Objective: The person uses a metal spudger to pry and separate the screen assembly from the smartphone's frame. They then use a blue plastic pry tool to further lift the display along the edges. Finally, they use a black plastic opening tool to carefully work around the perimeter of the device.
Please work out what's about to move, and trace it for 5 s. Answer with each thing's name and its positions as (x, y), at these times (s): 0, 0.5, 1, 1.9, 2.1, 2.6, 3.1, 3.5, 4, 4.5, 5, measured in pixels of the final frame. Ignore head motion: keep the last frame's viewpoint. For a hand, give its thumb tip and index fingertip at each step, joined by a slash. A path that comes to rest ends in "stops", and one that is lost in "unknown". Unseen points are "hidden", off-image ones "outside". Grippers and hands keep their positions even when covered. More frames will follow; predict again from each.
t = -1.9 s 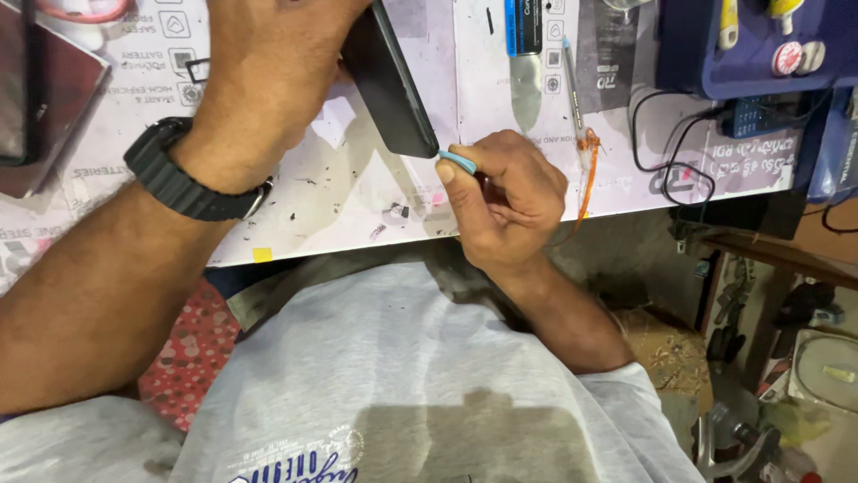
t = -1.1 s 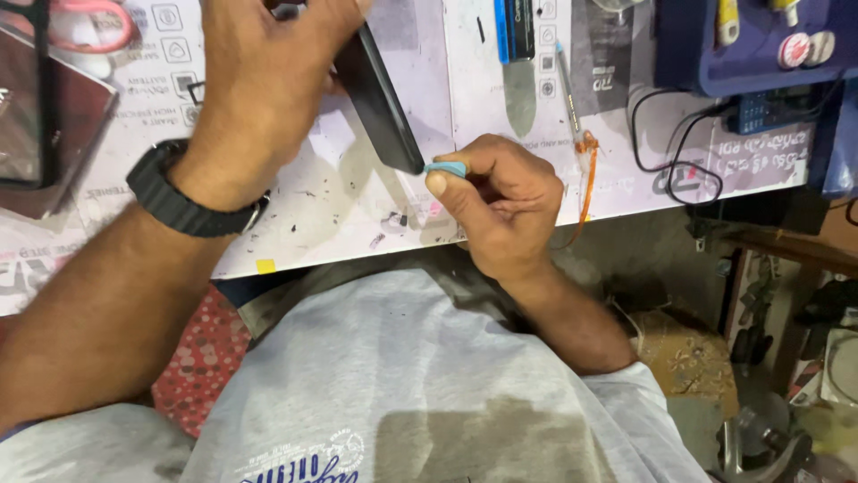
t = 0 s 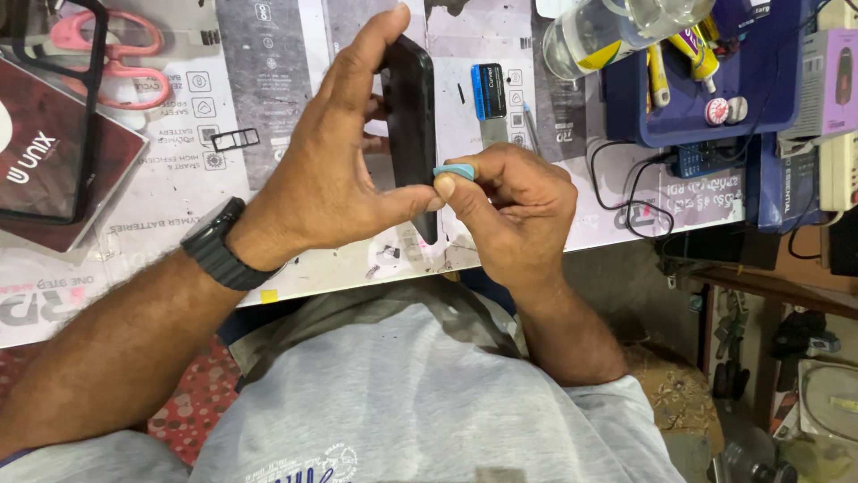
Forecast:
black smartphone: (412, 134) (421, 140) (424, 130) (423, 132) (415, 133) (450, 162) (405, 136) (429, 134) (430, 144) (422, 146) (421, 148)
light blue plastic pry pick: (454, 172) (463, 157) (472, 163) (479, 167) (475, 169) (575, 164) (468, 145) hidden hidden hidden hidden
left hand: (433, 194)/(388, 18) (457, 204)/(411, 38) (452, 185)/(417, 40) (448, 184)/(420, 63) (448, 181)/(417, 65) (482, 206)/(468, 110) (414, 133)/(362, 18) (415, 131)/(387, 23) (391, 108)/(390, 92) (383, 102)/(376, 100) (386, 104)/(371, 100)
right hand: (441, 179)/(450, 180) (452, 162)/(464, 162) (455, 163)/(472, 153) (458, 169)/(480, 157) (457, 173)/(477, 163) (539, 163)/(561, 157) (458, 173)/(481, 123) (427, 200)/(400, 75) (442, 201)/(397, 81) (431, 197)/(399, 80) (426, 199)/(395, 81)

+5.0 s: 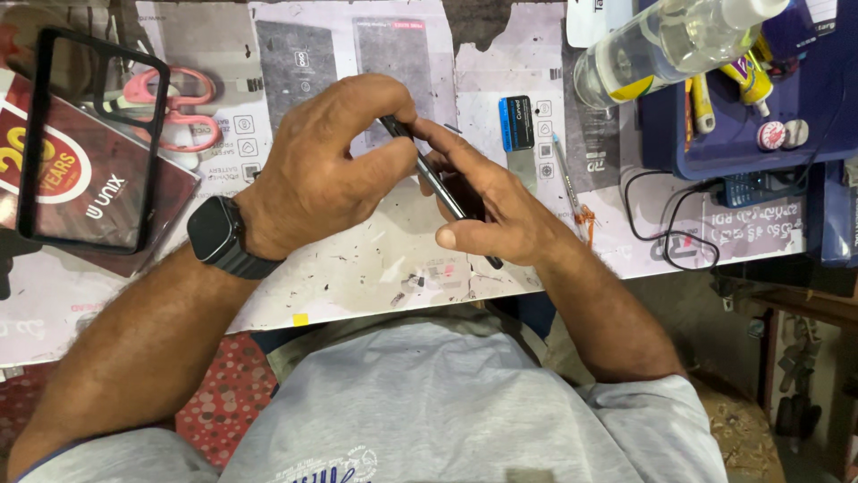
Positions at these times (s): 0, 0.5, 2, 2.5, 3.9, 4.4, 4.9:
black smartphone: (442, 190) (441, 193) (432, 174) (447, 132) (453, 179) (446, 190) (440, 211)
left hand: (408, 152)/(393, 151) (413, 158)/(402, 157) (499, 308)/(484, 248) (527, 324)/(497, 285) (564, 384)/(521, 322) (548, 366)/(511, 323) (542, 369)/(533, 333)
right hand: (447, 239)/(420, 122) (451, 223)/(413, 125) (433, 155)/(415, 179) (458, 132)/(416, 163) (449, 162)/(408, 105) (431, 161)/(396, 145) (428, 179)/(396, 176)

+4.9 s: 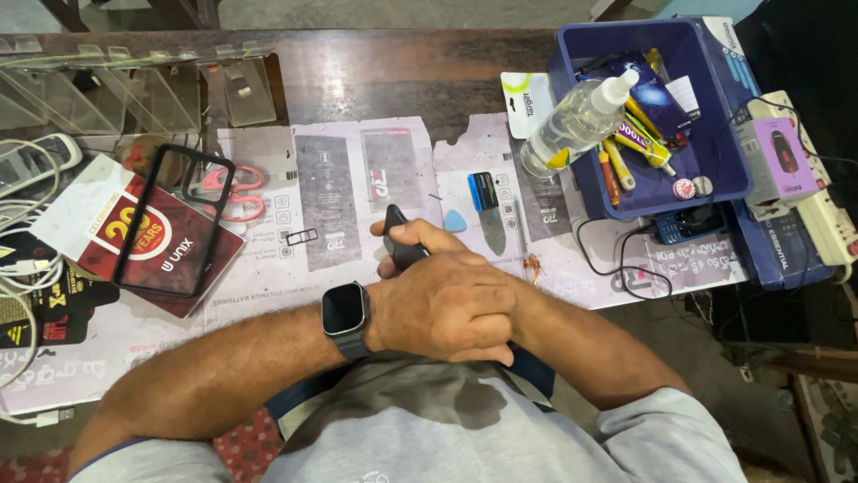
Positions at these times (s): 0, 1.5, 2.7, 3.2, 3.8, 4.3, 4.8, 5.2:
black smartphone: (404, 243) (416, 252) (426, 254) (425, 235) (425, 243) (421, 244) (424, 229) (421, 220)
left hand: (496, 362)/(480, 326) (503, 412)/(512, 372) (426, 272)/(402, 243) (407, 214)/(382, 184) (404, 220)/(391, 205) (388, 215)/(377, 213) (402, 227)/(384, 192) (400, 227)/(389, 190)
right hand: (397, 226)/(377, 232) (420, 229)/(392, 270) (435, 255)/(401, 206) (428, 269)/(410, 193) (417, 267)/(410, 186) (415, 272)/(405, 188) (413, 271)/(419, 178) (409, 266)/(426, 172)

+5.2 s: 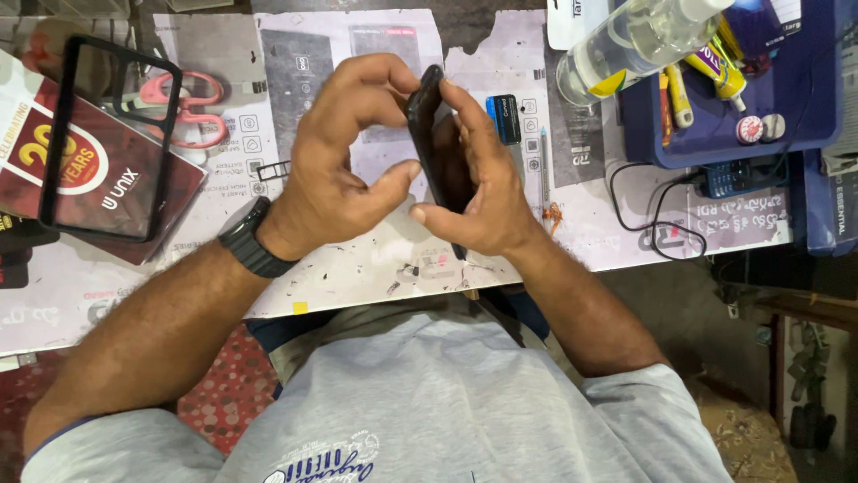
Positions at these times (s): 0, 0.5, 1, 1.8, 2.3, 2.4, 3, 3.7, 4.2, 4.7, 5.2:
black smartphone: (441, 158) (447, 190) (444, 196) (444, 205) (444, 205) (441, 205) (438, 204) (431, 214) (432, 214) (434, 181) (439, 178)
left hand: (414, 169)/(404, 119) (422, 171)/(393, 154) (404, 176)/(391, 151) (414, 185)/(398, 145) (412, 191)/(404, 145) (412, 189)/(403, 144) (407, 185)/(394, 139) (420, 212)/(378, 165) (405, 200)/(371, 165) (430, 190)/(398, 121) (426, 174)/(409, 153)
right hand: (419, 213)/(451, 87) (437, 232)/(428, 111) (441, 241)/(418, 127) (448, 239)/(405, 137) (445, 239)/(408, 137) (440, 235)/(409, 132) (440, 231)/(406, 131) (436, 249)/(399, 135) (441, 245)/(398, 143) (462, 194)/(412, 122) (449, 149)/(422, 101)

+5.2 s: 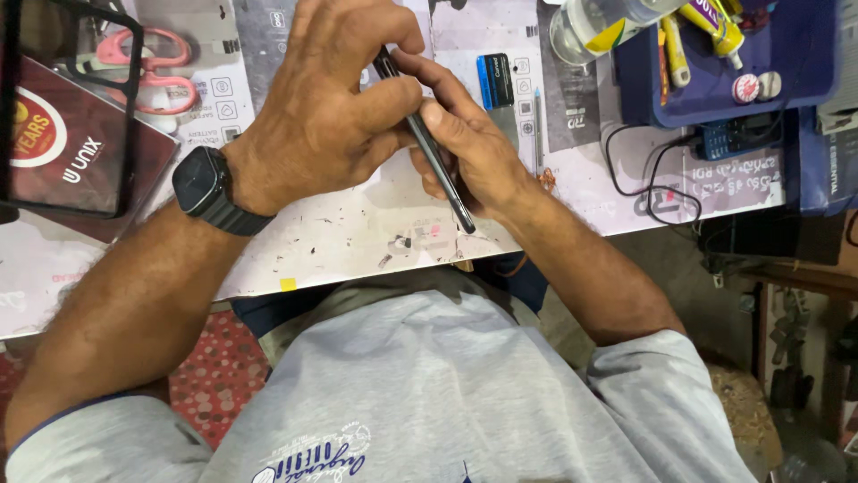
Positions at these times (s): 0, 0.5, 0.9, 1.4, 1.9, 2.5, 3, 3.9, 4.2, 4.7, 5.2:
black smartphone: (425, 140) (418, 143) (420, 119) (414, 127) (391, 99) (388, 101) (387, 98) (383, 82) (383, 67) (382, 59) (394, 88)
light blue plastic pry pick: (462, 118) (462, 118) (462, 118) (462, 118) (462, 118) (458, 120) (453, 129) (490, 134) (483, 127) (471, 114) (457, 99)
left hand: (411, 135)/(392, 109) (429, 182)/(419, 144) (467, 226)/(432, 139) (394, 67)/outside (385, 48)/(379, 19) (379, 32)/(371, 34) (372, 23)/(374, 12) (366, 62)/outside (369, 49)/outside (370, 38)/outside (384, 31)/outside
right hand: (435, 107)/(404, 58) (436, 103)/(402, 70) (436, 115)/(407, 37) (420, 123)/(405, 39) (499, 97)/(505, 75) (462, 129)/(459, 100) (468, 130)/(451, 116) (494, 139)/(471, 102) (485, 118)/(455, 70) (503, 111)/(471, 77) (463, 94)/(465, 75)

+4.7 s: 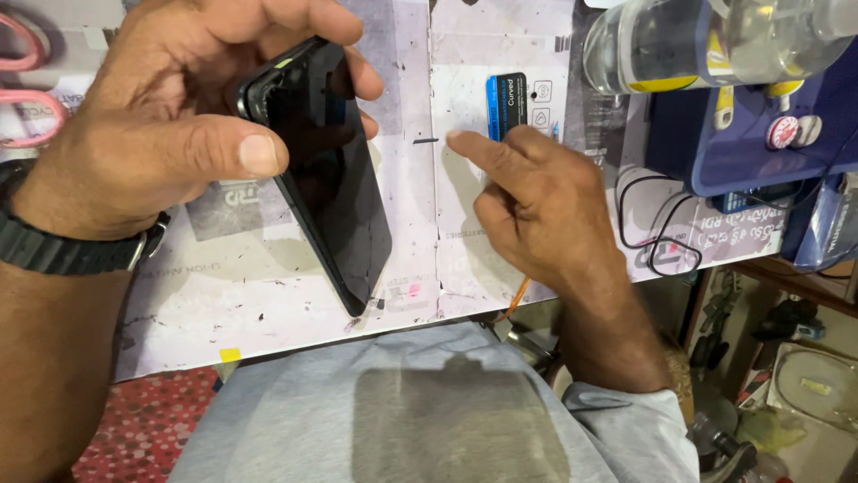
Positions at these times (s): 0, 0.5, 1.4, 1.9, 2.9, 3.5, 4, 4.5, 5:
black smartphone: (322, 172) (342, 197) (335, 230) (328, 204) (339, 227) (338, 170) (318, 156) (194, 141) (167, 159)
light blue plastic pry pick: (450, 197) (435, 187) (380, 153) (386, 181) (391, 161) (436, 142) (466, 129) stops
green-handled tool: hidden hidden hidden hidden hidden hidden (826, 126) (756, 46) outside
yellow and purple glue tube: (783, 90) (783, 90) (783, 90) (783, 90) (783, 90) (783, 90) (783, 90) (789, 7) (828, 8)
left hand: (300, 154)/(341, 37) (324, 136)/(342, 53) (323, 164)/(321, 90) (312, 115)/(298, 96) (329, 128)/(324, 85) (311, 62)/(324, 50) (270, 47)/(305, 19) (173, 12)/(201, 23) (145, 22)/(168, 30)
right hand: (490, 182)/(455, 139) (442, 200)/(446, 177) (361, 204)/(378, 164) (371, 221)/(384, 201) (368, 217)/(369, 180) (438, 206)/(444, 195) (640, 269)/(670, 241) (699, 93)/(754, 49) (754, 80)/(773, 67)

